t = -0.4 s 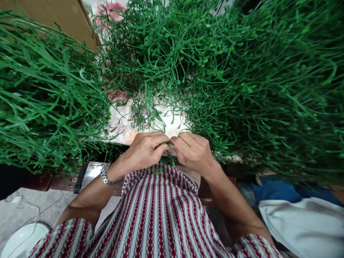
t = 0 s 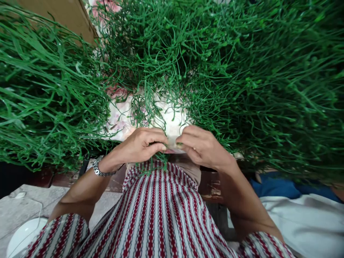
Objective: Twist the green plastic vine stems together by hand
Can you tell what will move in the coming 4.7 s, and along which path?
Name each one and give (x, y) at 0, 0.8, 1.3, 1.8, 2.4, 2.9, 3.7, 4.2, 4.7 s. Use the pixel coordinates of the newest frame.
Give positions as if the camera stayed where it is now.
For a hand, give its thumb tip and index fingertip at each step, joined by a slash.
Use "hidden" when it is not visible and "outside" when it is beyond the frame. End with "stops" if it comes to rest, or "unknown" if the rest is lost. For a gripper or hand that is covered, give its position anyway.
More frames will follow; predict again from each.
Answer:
green plastic vine sprig: (159, 159) (162, 153) (155, 159) (164, 150) (166, 149) (162, 161) (159, 167) (161, 162) (159, 159)
left hand: (165, 146)/(169, 151) (166, 147)/(163, 156) (165, 153)/(164, 157) (172, 138)/(175, 135) (168, 142)/(168, 146) (166, 152)/(156, 154) (167, 160)/(155, 162) (169, 150)/(165, 155) (166, 143)/(161, 151)
right hand: (180, 143)/(179, 147) (170, 149)/(174, 153) (185, 154)/(181, 159) (166, 145)/(170, 146) (173, 145)/(168, 142) (172, 152)/(169, 155) (170, 157)/(170, 162) (178, 145)/(171, 145) (178, 149)/(169, 149)

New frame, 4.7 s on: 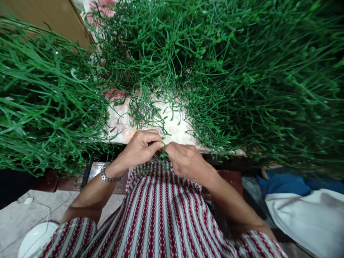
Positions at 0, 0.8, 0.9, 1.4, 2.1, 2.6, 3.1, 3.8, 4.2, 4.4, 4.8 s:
green plastic vine sprig: (159, 159) (163, 151) (162, 152) (159, 161) (159, 159) (161, 154) (155, 142) (162, 140) (164, 139) (170, 135) (177, 133)
left hand: (165, 143)/(160, 152) (164, 143)/(167, 145) (164, 144)/(168, 145) (162, 146)/(161, 151) (162, 143)/(159, 147) (164, 141)/(161, 145) (160, 127)/(156, 132) (168, 124)/(168, 127) (173, 124)/(176, 126) (178, 123)/(182, 125) (173, 132)/(173, 133)
right hand: (177, 149)/(168, 149) (163, 149)/(161, 138) (163, 147)/(162, 143) (167, 150)/(166, 153) (167, 150)/(165, 150) (158, 152)/(163, 156) (195, 140)/(192, 142) (164, 148)/(159, 140) (165, 146)/(164, 135) (168, 142)/(169, 141) (180, 135)/(181, 131)

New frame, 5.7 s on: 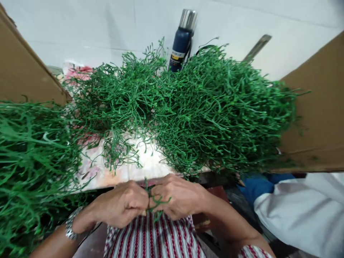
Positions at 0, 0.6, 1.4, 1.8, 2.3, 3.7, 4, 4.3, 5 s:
green plastic vine sprig: (153, 203) (161, 224) (152, 197) (154, 225) (137, 202) (136, 169) (136, 184) (136, 188) (131, 180)
left hand: (145, 206)/(133, 214) (149, 228)/(135, 239) unknown
right hand: (160, 204)/(161, 208) (167, 232)/(164, 224) (159, 204)/(154, 199) (169, 215)/(158, 224) (175, 175)/(168, 183) (135, 171)/(140, 173) (137, 185)/(147, 186) (140, 186)/(151, 187) (139, 176)/(141, 177)

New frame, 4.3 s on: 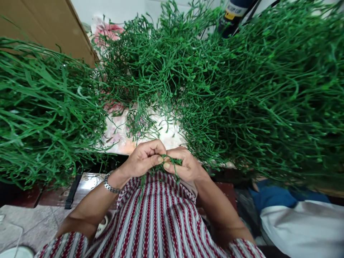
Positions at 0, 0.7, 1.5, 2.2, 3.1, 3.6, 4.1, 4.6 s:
green plastic vine sprig: (160, 165) (154, 156) (151, 181) (155, 158) (147, 177) (153, 154) (154, 142) (156, 128)
left hand: (165, 158)/(161, 159) (163, 154)/(155, 153) (157, 176)/(149, 183) (162, 160)/(152, 167) (157, 169)/(149, 173) (160, 145)/(152, 150) (163, 134)/(158, 142) (162, 112)/(154, 120)
right hand: (163, 164)/(174, 168) (162, 154)/(164, 156) (158, 180)/(164, 182) (159, 157)/(162, 157) (167, 167)/(166, 172) (155, 154)/(158, 158) (158, 143)/(160, 147) (182, 161)/(180, 163)

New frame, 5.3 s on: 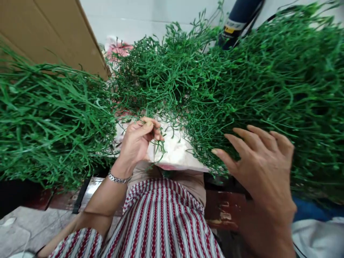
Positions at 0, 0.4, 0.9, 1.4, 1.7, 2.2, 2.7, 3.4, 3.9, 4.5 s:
green plastic vine sprig: (155, 142) (151, 144) (153, 161) (136, 141) hidden outside hidden hidden hidden hidden
tangled green plastic vine sprig: (145, 125) (145, 125) (145, 125) (145, 125) (145, 125) (142, 131) (140, 137) (166, 143) (211, 178) (178, 150)
left hand: (154, 122)/(156, 126) (145, 127)/(149, 129) (157, 151)/(165, 152) (119, 140)/(119, 109) (113, 128)/(127, 118) (127, 127)/(132, 121) (123, 125)/(125, 119) (154, 136)/(158, 130) (156, 138)/(161, 132) (156, 145)/(164, 136)
right hand: (216, 148)/(226, 135) (211, 150)/(208, 145) (170, 164)/(165, 162) (149, 140)/(146, 138) outside/(11, 20) outside (149, 128)/(146, 123) (180, 144)/(174, 143) (215, 148)/(215, 150) (204, 154)/(197, 153)

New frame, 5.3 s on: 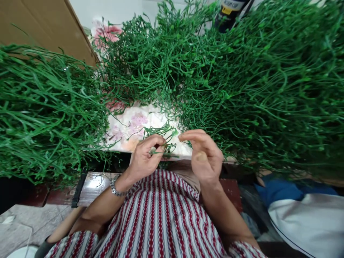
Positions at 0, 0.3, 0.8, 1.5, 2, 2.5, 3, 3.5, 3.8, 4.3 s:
tangled green plastic vine sprig: (161, 140) (164, 143) (166, 146) (162, 151) (157, 147) (160, 143) (159, 158) (160, 153) (159, 155) (159, 162)
left hand: (164, 148)/(165, 151) (164, 148)/(167, 151) (168, 153)/(168, 152) (166, 163)/(164, 169) (161, 147)/(161, 151) (164, 147)/(162, 149) (163, 153)/(158, 153) (166, 148)/(163, 150) (163, 155)/(162, 156) (156, 157)/(156, 159)
right hand: (196, 151)/(183, 139) (164, 153)/(165, 143) (174, 152)/(172, 149) (171, 163)/(172, 167) (190, 155)/(184, 157) (157, 155)/(162, 149) (162, 163)/(169, 169) (163, 154)/(165, 161) (163, 160)/(167, 167) (168, 165)/(171, 172)

